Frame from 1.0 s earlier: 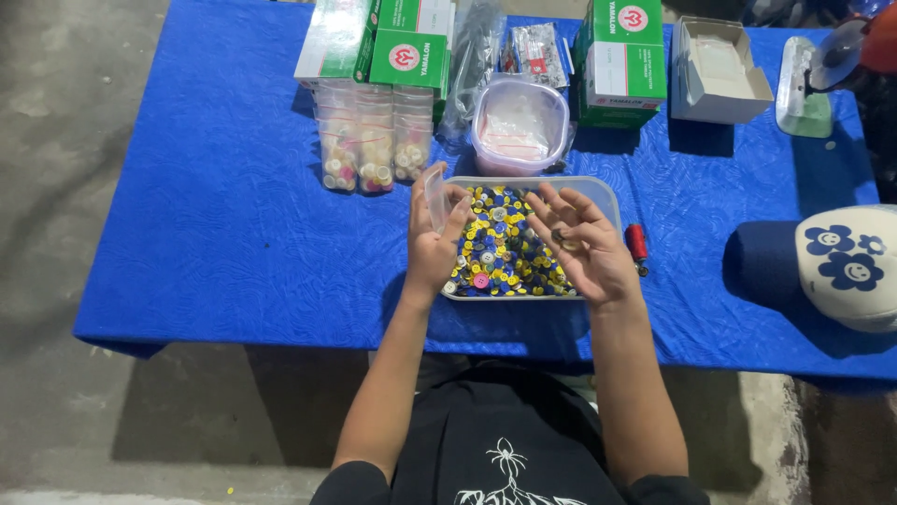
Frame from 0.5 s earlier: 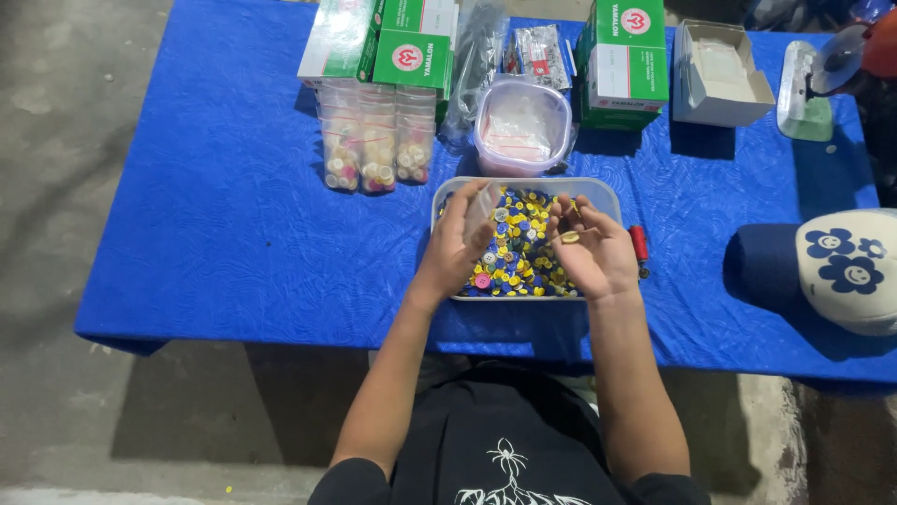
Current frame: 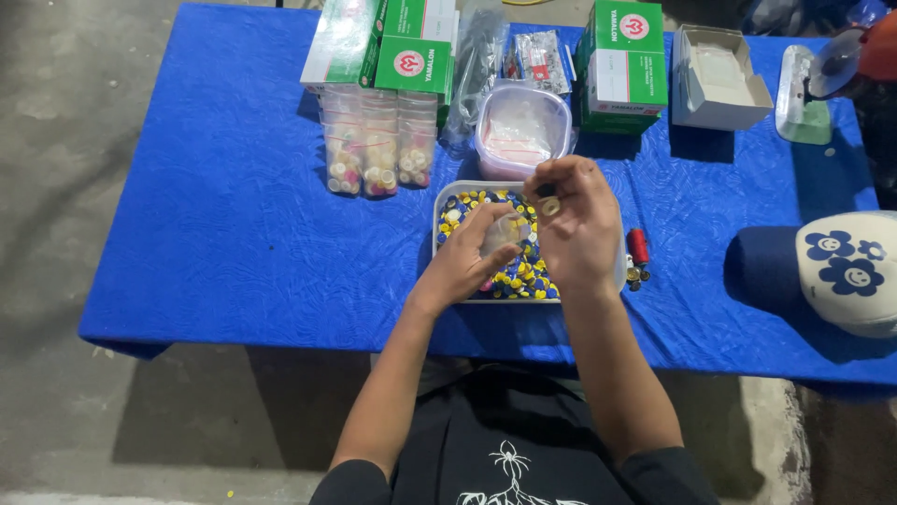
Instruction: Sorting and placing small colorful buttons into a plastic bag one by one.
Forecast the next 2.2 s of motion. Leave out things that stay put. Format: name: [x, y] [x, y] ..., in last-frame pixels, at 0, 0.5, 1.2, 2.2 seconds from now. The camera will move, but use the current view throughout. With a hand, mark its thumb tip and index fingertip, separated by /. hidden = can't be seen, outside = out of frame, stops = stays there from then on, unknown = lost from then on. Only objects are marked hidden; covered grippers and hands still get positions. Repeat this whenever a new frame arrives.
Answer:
small clear zip bag: [502, 237] [497, 234] [516, 237] [468, 203]
small bunch of beige buttons: [549, 206] [512, 223] [520, 258] [495, 224]
left hand: [521, 245]/[518, 208] [518, 242]/[514, 208] [519, 241]/[532, 220] [489, 210]/[488, 225]
right hand: [584, 169]/[557, 166] [569, 183]/[510, 187] [522, 271]/[531, 274] [561, 236]/[555, 216]

